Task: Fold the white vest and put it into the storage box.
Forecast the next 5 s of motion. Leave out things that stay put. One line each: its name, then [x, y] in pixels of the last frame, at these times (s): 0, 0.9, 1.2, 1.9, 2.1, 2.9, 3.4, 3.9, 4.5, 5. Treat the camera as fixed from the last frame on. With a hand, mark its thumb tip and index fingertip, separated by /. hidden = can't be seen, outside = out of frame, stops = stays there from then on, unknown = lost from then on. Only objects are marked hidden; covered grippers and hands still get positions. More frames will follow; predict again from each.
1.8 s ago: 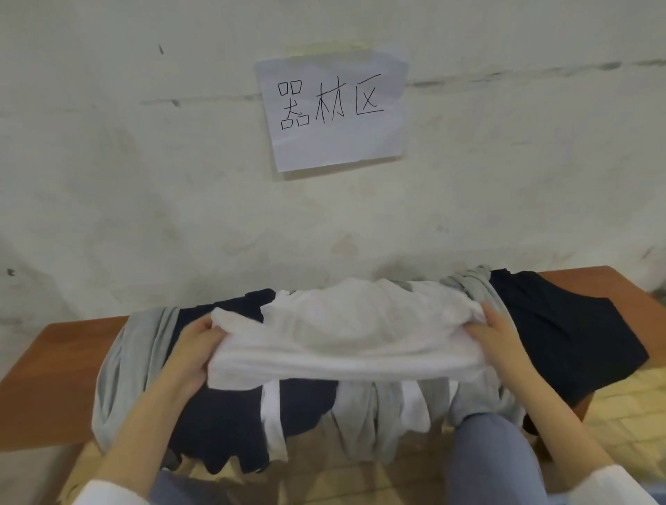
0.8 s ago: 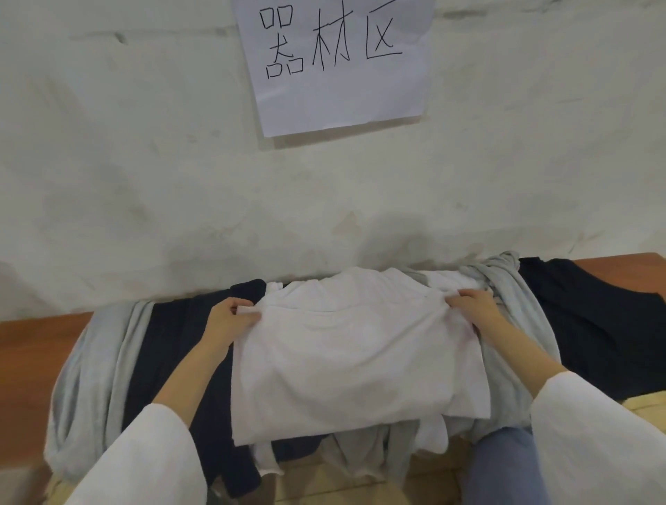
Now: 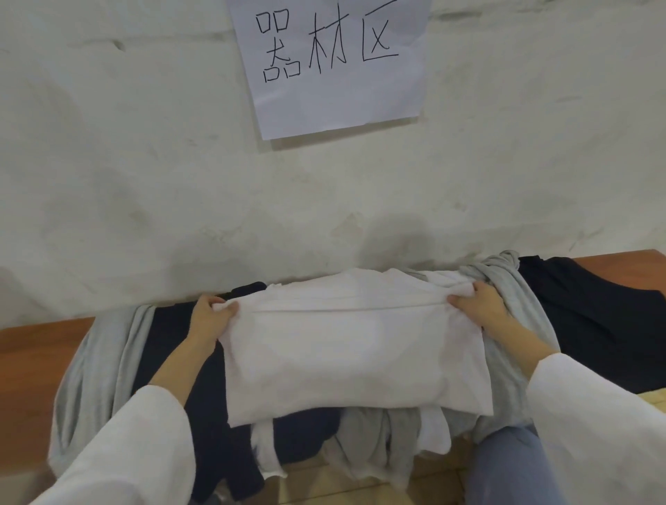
white vest: [356, 346] [364, 355] [363, 366] [361, 365] [360, 365] [367, 368] [363, 367] [356, 360] [357, 334] [366, 373]
left hand: [235, 302]/[221, 303] [219, 388]/[211, 400] [235, 359]/[221, 341] [259, 300]/[266, 295] [310, 278]/[295, 290] [373, 293]/[363, 292] [324, 273]/[308, 281] [311, 255]/[312, 255] [304, 174]/[295, 173] [297, 279]/[299, 277]
right hand: [448, 293]/[469, 287] [497, 351]/[500, 353] [472, 339]/[481, 317] [418, 289]/[418, 282] [386, 274]/[393, 268] [384, 272]/[398, 265] [373, 269]/[385, 274] [385, 243]/[381, 244] [385, 177]/[384, 174] [425, 256]/[422, 248]

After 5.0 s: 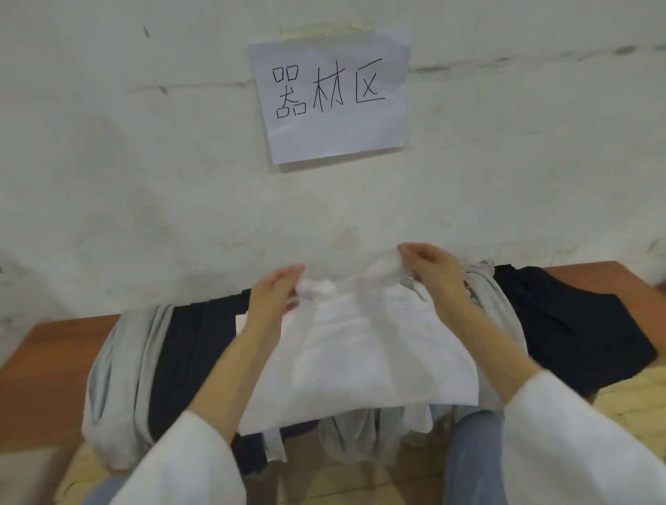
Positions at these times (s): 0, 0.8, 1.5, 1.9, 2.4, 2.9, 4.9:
white vest: [356, 349] [355, 355] [354, 361] [351, 354] [352, 351] [351, 353] [296, 351]
left hand: [300, 272]/[302, 271] [296, 371]/[295, 357] [308, 311]/[309, 315] [296, 296]/[297, 305] [330, 345]/[317, 350] [335, 414]/[343, 402] [290, 359]/[260, 341]
right hand: [403, 253]/[401, 247] [410, 360]/[415, 379] [388, 299]/[393, 304] [390, 284]/[388, 289] [401, 318]/[414, 329] [420, 371]/[426, 374] [283, 286]/[282, 297]

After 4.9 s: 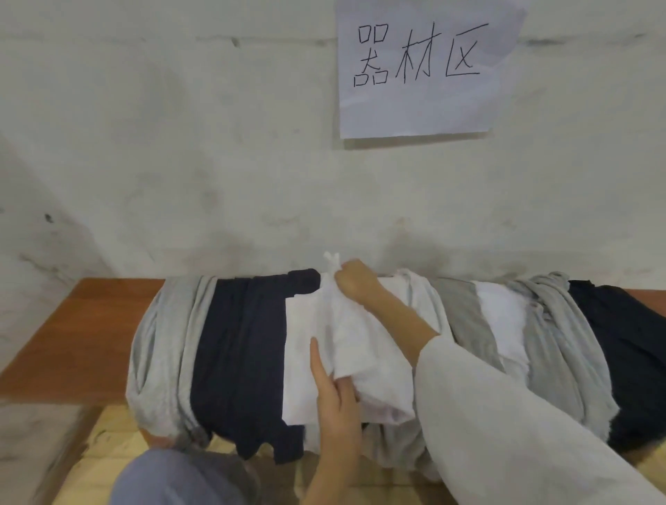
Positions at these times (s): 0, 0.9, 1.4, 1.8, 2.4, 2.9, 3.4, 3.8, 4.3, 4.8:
white vest: [352, 349] [342, 351] [349, 356] [349, 359] [346, 346] [372, 348] outside outside outside outside
left hand: [350, 359]/[318, 334] [289, 387]/[290, 393] [282, 397]/[286, 401] [286, 393]/[279, 394] [308, 385]/[297, 334] [321, 352]/[331, 304] outside outside outside outside
right hand: [339, 275]/[337, 287] [383, 393]/[398, 379] [419, 403]/[412, 402] [405, 371]/[406, 355] [383, 340]/[388, 304] [414, 335]/[410, 305] outside outside outside outside

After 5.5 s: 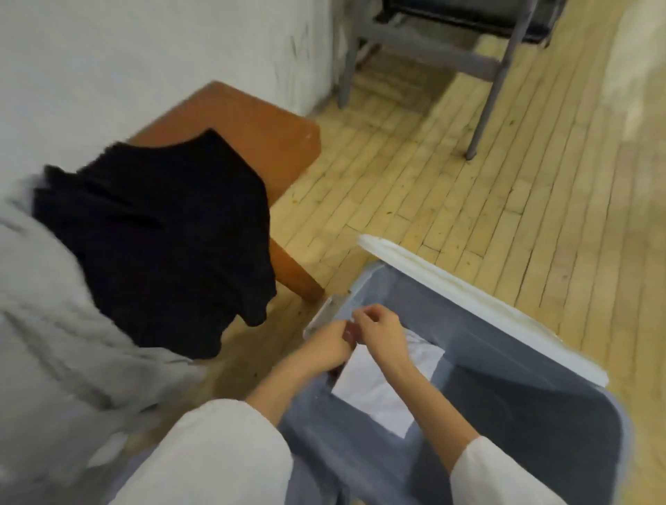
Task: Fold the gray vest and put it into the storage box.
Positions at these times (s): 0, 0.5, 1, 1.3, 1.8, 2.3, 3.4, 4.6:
left hand: [355, 336]/[360, 343] outside outside unknown
right hand: [354, 315]/[351, 326] outside outside outside unknown

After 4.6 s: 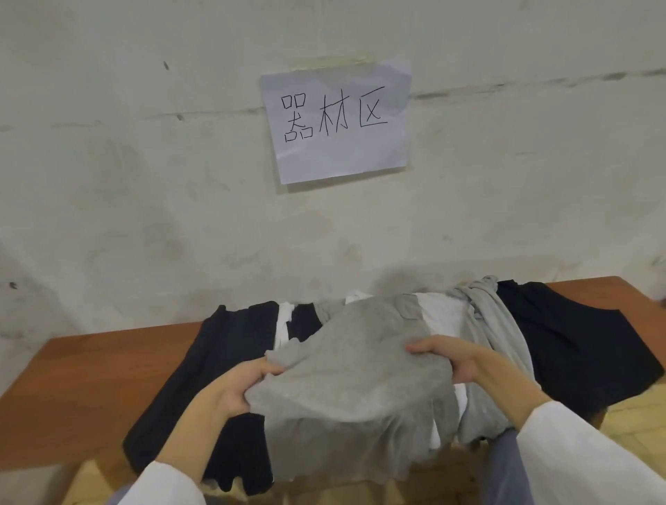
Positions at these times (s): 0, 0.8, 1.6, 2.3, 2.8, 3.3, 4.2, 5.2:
gray vest: [354, 385] [348, 375] [349, 371] [343, 349] [349, 347] [357, 392] [359, 366] [356, 352]
left hand: [286, 377]/[293, 368] [265, 332]/[255, 317] [245, 377]/[237, 384] [241, 421]/[253, 377] [217, 329]/[227, 339] [227, 417]/[224, 438] [260, 314]/[260, 325] [261, 292]/[265, 287]
right hand: [404, 348]/[399, 358] [406, 311]/[417, 307] [451, 364]/[464, 362] [451, 380]/[442, 362] [474, 312]/[470, 336] [487, 437]/[475, 438] [457, 321]/[459, 336] [465, 304]/[466, 308]

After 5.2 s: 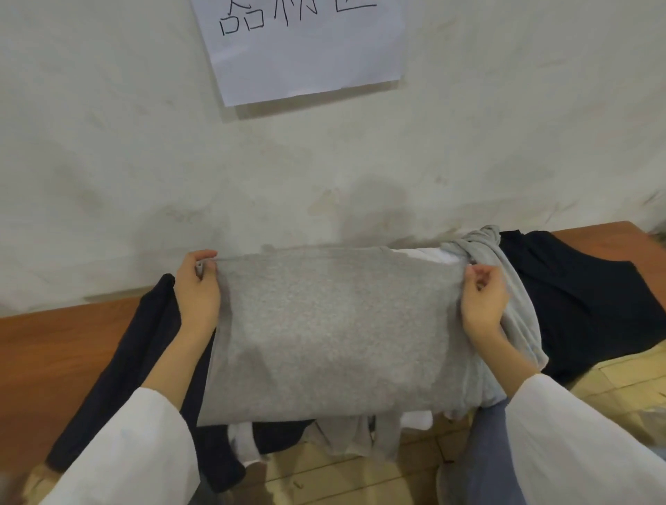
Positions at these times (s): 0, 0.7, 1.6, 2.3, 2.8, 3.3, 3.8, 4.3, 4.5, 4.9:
gray vest: [338, 335] [342, 343] [348, 355] [345, 351] [357, 347] [363, 346] [359, 344] [349, 349] [344, 351] [349, 339]
left hand: [212, 261]/[218, 254] [220, 370]/[215, 380] [225, 326]/[214, 313] [209, 294]/[210, 297] [337, 286]/[335, 289] [327, 271]/[323, 277] [319, 276]/[314, 281] [301, 253]/[289, 267] [312, 261]/[299, 265] [293, 239]/[295, 224]
right hand: [469, 266]/[469, 270] [471, 346]/[475, 357] [463, 300]/[461, 301] [475, 262]/[471, 263] [447, 290]/[440, 277] [436, 278]/[447, 285] [431, 281]/[442, 283] [372, 242]/[381, 249] [365, 245]/[372, 246] [379, 223]/[370, 223]

